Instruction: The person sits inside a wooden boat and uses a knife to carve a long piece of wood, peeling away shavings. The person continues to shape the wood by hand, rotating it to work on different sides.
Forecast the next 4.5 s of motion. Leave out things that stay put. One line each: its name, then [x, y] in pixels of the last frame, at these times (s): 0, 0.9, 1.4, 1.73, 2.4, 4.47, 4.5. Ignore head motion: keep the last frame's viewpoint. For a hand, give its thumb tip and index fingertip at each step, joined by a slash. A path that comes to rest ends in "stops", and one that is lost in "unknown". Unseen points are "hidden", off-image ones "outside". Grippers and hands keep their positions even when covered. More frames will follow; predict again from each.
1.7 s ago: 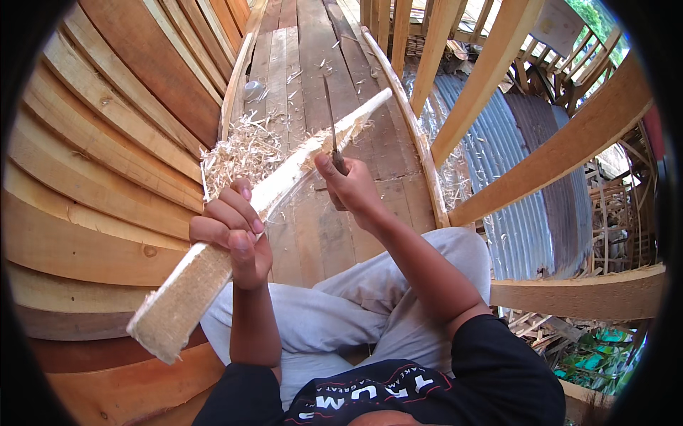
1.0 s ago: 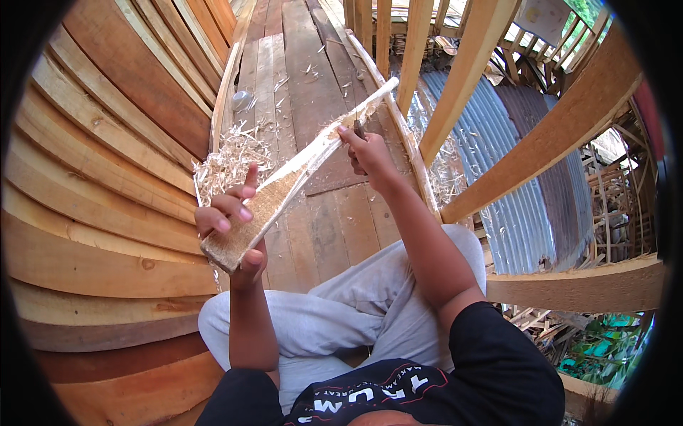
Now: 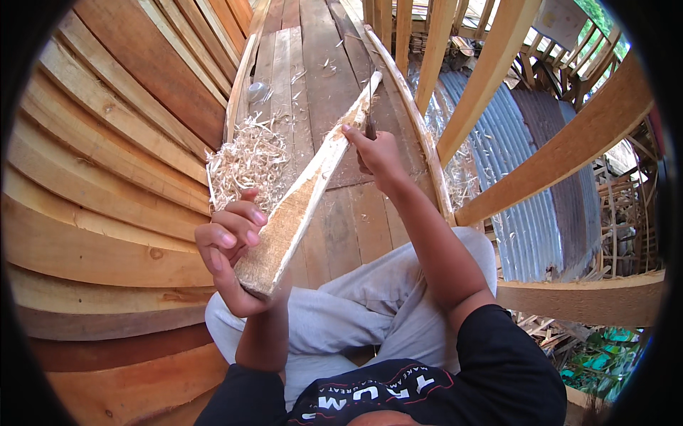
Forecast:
long pale carved wood piece: [323, 163] [332, 140] [329, 136] [303, 150] [248, 159] [193, 228] [194, 229]
dark-handled carving knife: [370, 111] [323, 138] [327, 139] [308, 170] [416, 97] [289, 173] [290, 179]
left hand: [214, 253]/[232, 242] [271, 199]/[275, 159] [289, 185]/[298, 159] [276, 163]/[299, 150] [283, 164]/[292, 178] [180, 227]/[176, 227] [182, 230]/[176, 229]
right hand: [346, 128]/[360, 145] [312, 165]/[321, 187] [320, 170]/[331, 188] [323, 212]/[332, 209] [399, 122]/[401, 131] [306, 185]/[311, 196] [309, 184]/[313, 198]

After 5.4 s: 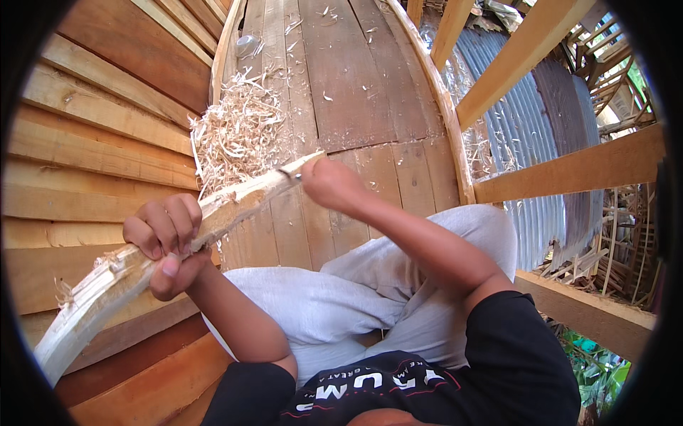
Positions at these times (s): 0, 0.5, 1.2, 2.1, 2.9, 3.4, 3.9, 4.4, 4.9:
long pale carved wood piece: [165, 243] [165, 232] [165, 238] [164, 232] [162, 253] [164, 259] [162, 235] [169, 219] [153, 193]
dark-handled carving knife: [291, 177] [306, 152] [315, 161] [318, 162] [308, 162] [309, 164] [313, 158] [272, 166] [314, 155]
left hand: [170, 261]/[152, 249] [175, 247]/[155, 235] [183, 254]/[158, 241] [174, 249]/[151, 239] [188, 273]/[167, 266] [198, 282]/[172, 273] [174, 247]/[154, 236] [183, 240]/[141, 167] [224, 171]/[209, 163]
right hand: [318, 164]/[320, 174] [331, 157]/[336, 172] [324, 162]/[329, 168] [329, 163]/[334, 169] [325, 162]/[328, 174] [326, 159]/[331, 167] [326, 151]/[335, 165] [287, 191]/[283, 164] [319, 151]/[332, 164]

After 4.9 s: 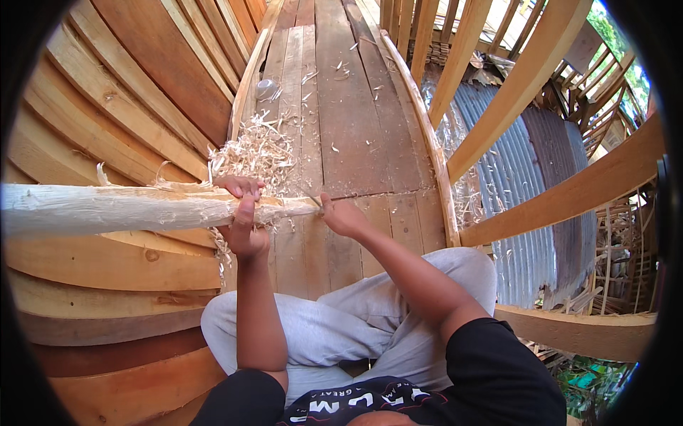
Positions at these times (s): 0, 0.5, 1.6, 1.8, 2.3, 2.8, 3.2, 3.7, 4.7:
long pale carved wood piece: [187, 206] [185, 222] [199, 236] [197, 245] [191, 230] [199, 229] [196, 228] [198, 217] [191, 218]
dark-handled carving knife: [316, 200] [290, 209] [326, 198] [295, 212] [309, 202] [318, 193] [320, 203] [327, 196] [328, 201]
left hand: [250, 200]/[238, 191] [237, 228]/[225, 211] [256, 249]/[243, 231] [253, 257]/[241, 241] [243, 242]/[229, 227] [253, 241]/[239, 224] [248, 242]/[235, 223] [247, 229]/[236, 208] [241, 228]/[228, 209]
right hand: [321, 197]/[331, 210] [313, 200]/[320, 216] [338, 194]/[343, 207] [319, 199]/[323, 210] [322, 198]/[330, 215] [332, 198]/[338, 207] [327, 200]/[334, 211] [335, 200]/[339, 212] [343, 203]/[345, 207]

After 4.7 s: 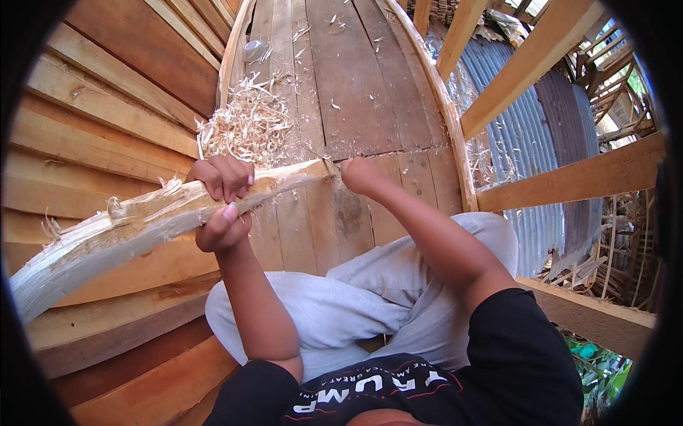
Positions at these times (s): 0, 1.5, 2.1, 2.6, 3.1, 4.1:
long pale carved wood piece: [171, 210] [145, 229] [136, 241] [137, 248] [139, 248] [132, 263]
dark-handled carving knife: [331, 163] [402, 147] [402, 176] [402, 172] [365, 213] [348, 156]
left hand: [230, 213]/[213, 191] [198, 231]/[181, 209] [182, 241]/[163, 219] [169, 253]/[150, 233] [162, 262]/[142, 242] [150, 279]/[131, 261]
right hand: [348, 165]/[350, 169] [397, 177]/[397, 184] [389, 207]/[394, 213] [428, 167]/[423, 162] [388, 198]/[381, 196] [373, 154]/[369, 153]

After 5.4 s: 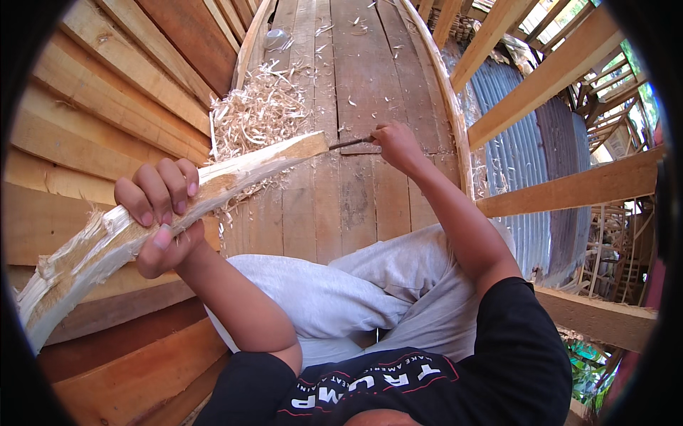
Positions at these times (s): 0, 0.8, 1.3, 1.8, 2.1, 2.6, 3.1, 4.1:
long pale carved wood piece: [144, 216] [142, 217] [142, 215] [139, 218] [131, 225] [127, 217] [132, 206] [173, 167]
dark-handled carving knife: [356, 142] [357, 146] [369, 131] [350, 146] [354, 146] [363, 100] [346, 129] [319, 154]
left hand: [164, 235]/[143, 217] [159, 244]/[140, 228] [163, 242]/[142, 222] [163, 238]/[142, 220] [161, 237]/[141, 217] [163, 229]/[145, 211] [185, 207]/[168, 184] [253, 173]/[238, 154]
right hand: [381, 144]/[374, 142] [381, 135]/[373, 133] [372, 154]/[371, 136] [353, 158]/[352, 140] [360, 151]/[355, 139] [348, 117]/[349, 106] [352, 134]/[347, 135] [340, 159]/[338, 172]

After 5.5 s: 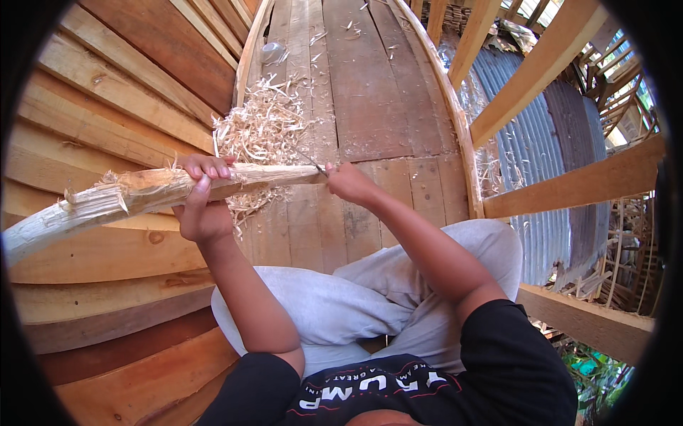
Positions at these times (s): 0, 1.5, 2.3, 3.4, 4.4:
dark-handled carving knife: [316, 165] [290, 169] [313, 167] [310, 173] [288, 177]
left hand: [205, 179]/[196, 166] [203, 168]/[202, 172] [209, 160]/[205, 170] [200, 164]/[203, 173] [198, 161]/[194, 169]

